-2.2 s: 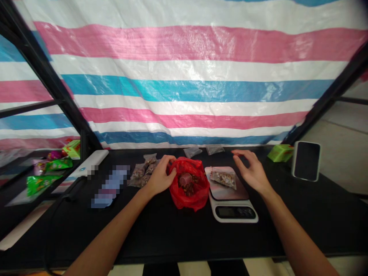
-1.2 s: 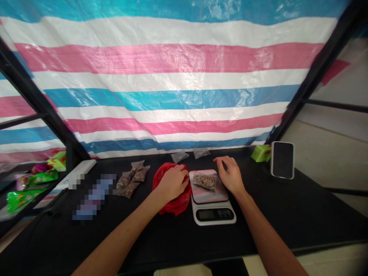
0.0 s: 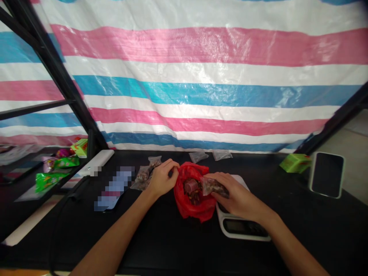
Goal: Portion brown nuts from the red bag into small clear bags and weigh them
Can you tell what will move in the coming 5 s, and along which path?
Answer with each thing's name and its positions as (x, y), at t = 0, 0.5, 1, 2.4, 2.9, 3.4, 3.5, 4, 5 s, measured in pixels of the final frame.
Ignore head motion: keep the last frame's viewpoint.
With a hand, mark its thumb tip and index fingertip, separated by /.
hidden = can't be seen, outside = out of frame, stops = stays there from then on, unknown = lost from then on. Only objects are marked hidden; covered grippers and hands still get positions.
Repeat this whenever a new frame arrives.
small clear bag filled with nuts: (214, 186) (215, 187) (223, 186) (233, 189) (213, 188) (210, 187) (214, 187) (231, 191) (231, 190)
right hand: (214, 193)/(204, 178) (210, 192)/(203, 178) (217, 190)/(213, 178) (231, 191)/(229, 177) (212, 192)/(202, 176) (210, 191)/(199, 174) (213, 190)/(203, 175) (242, 181)/(237, 171) (240, 184)/(235, 178)

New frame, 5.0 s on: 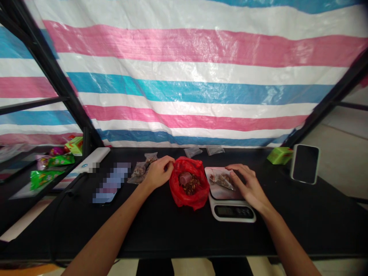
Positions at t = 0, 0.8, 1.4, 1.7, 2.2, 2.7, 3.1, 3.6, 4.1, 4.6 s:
small clear bag filled with nuts: (223, 181) (202, 178) (224, 181) (224, 181) (224, 181) (225, 179) (200, 174) (208, 174) (224, 179) (224, 179)
left hand: (171, 164)/(176, 165) (170, 163)/(176, 165) (171, 163)/(175, 166) (176, 170)/(182, 158) (167, 169)/(176, 160) (165, 156)/(171, 152) (164, 155)/(169, 152) (165, 156)/(170, 152) (168, 159)/(173, 155) (172, 161)/(176, 159)
right hand: (230, 174)/(225, 170) (200, 179)/(190, 167) (235, 177)/(224, 160) (241, 176)/(231, 164) (239, 175)/(230, 166) (219, 182)/(217, 170) (198, 177)/(190, 170) (204, 177)/(198, 168) (239, 177)/(229, 165) (238, 180)/(227, 170)

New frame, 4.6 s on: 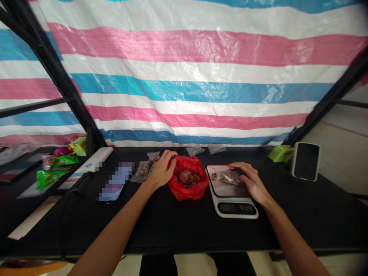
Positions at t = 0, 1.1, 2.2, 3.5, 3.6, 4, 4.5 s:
small clear bag filled with nuts: (226, 177) (208, 171) (224, 177) (219, 171) (214, 165) (192, 162) (186, 168)
left hand: (174, 160)/(179, 157) (175, 160)/(179, 157) (175, 159)/(180, 156) (177, 161)/(180, 155) (179, 162)/(182, 159) (182, 163)/(184, 159) (178, 156)/(181, 159)
right hand: (240, 177)/(229, 168) (205, 176)/(196, 163) (240, 172)/(232, 157) (215, 172)/(211, 161) (209, 165)/(205, 156) (190, 160)/(189, 154) (194, 160)/(190, 154)

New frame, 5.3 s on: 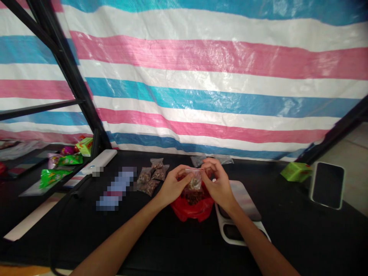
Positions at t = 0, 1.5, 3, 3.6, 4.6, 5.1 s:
red plastic bag of nuts: (193, 199) (193, 199) (193, 199) (193, 199) (193, 199) (198, 193)
small clear bag filled with nuts: (194, 181) (195, 182) hidden hidden hidden (170, 170)
small clear zip bag: (225, 160) (225, 160) (223, 159) (191, 168) (172, 167) (187, 189)
small clear plastic scoop cup: (188, 188) (188, 188) (188, 188) (188, 188) (197, 184) (201, 182)
left hand: (194, 175)/(193, 171) (192, 175)/(192, 175) (168, 162)/(167, 157) (188, 174)/(186, 160) (182, 164)/(176, 161) (187, 200)/(192, 184)
right hand: (201, 170)/(203, 161) (195, 175)/(199, 158) (227, 162)/(224, 153) (198, 171)/(196, 167) (193, 187)/(191, 180) (197, 186)/(197, 177)

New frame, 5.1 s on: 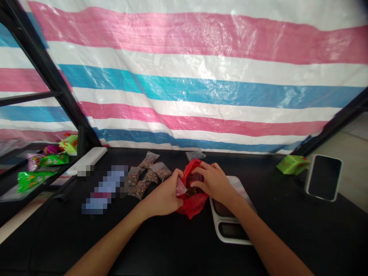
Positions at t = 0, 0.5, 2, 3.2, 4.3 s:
red plastic bag of nuts: (192, 192) (192, 180) (194, 178) (194, 179) (195, 185)
small clear zip bag: (181, 187) (170, 173) (172, 174) (173, 182) (160, 168)
left hand: (181, 199)/(186, 181) (176, 173)/(172, 158) (177, 182)/(179, 167) (181, 178)/(178, 172) (171, 164)/(161, 149)
right hand: (192, 183)/(192, 174) (199, 180)/(193, 174) (199, 180)/(192, 173) (201, 185)/(195, 180) (200, 183)/(196, 177)

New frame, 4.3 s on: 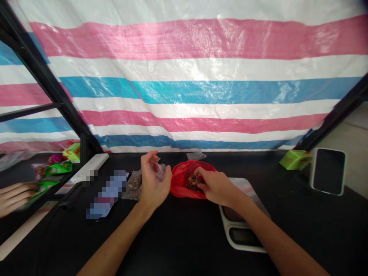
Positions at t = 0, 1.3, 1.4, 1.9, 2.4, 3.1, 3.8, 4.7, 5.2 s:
red plastic bag of nuts: (191, 180) (191, 180) (191, 180) (191, 180) (191, 180) (191, 180) (191, 180) (196, 191) (193, 190)
small clear zip bag: (160, 171) (177, 175) (179, 176) (184, 182) (184, 181) (184, 181) (171, 169) (180, 180) (178, 177)
small clear plastic scoop cup: (194, 181) (195, 181) (195, 177) (191, 178) (190, 178) (188, 179) (198, 170) (200, 186) (200, 180)
left hand: (171, 167)/(160, 152) (182, 181)/(175, 161) (180, 182)/(176, 160) (184, 188)/(187, 166) (190, 184)/(186, 164) (193, 184)/(188, 175) (177, 168)/(173, 169) (186, 186)/(182, 182) (182, 186)/(180, 178)
right hand: (201, 184)/(197, 178) (201, 184)/(194, 177) (201, 181)/(194, 174) (196, 182)/(188, 174) (194, 182)/(187, 175) (195, 181)/(184, 178) (204, 171)/(199, 165) (209, 186)/(200, 184) (209, 181)/(199, 178)

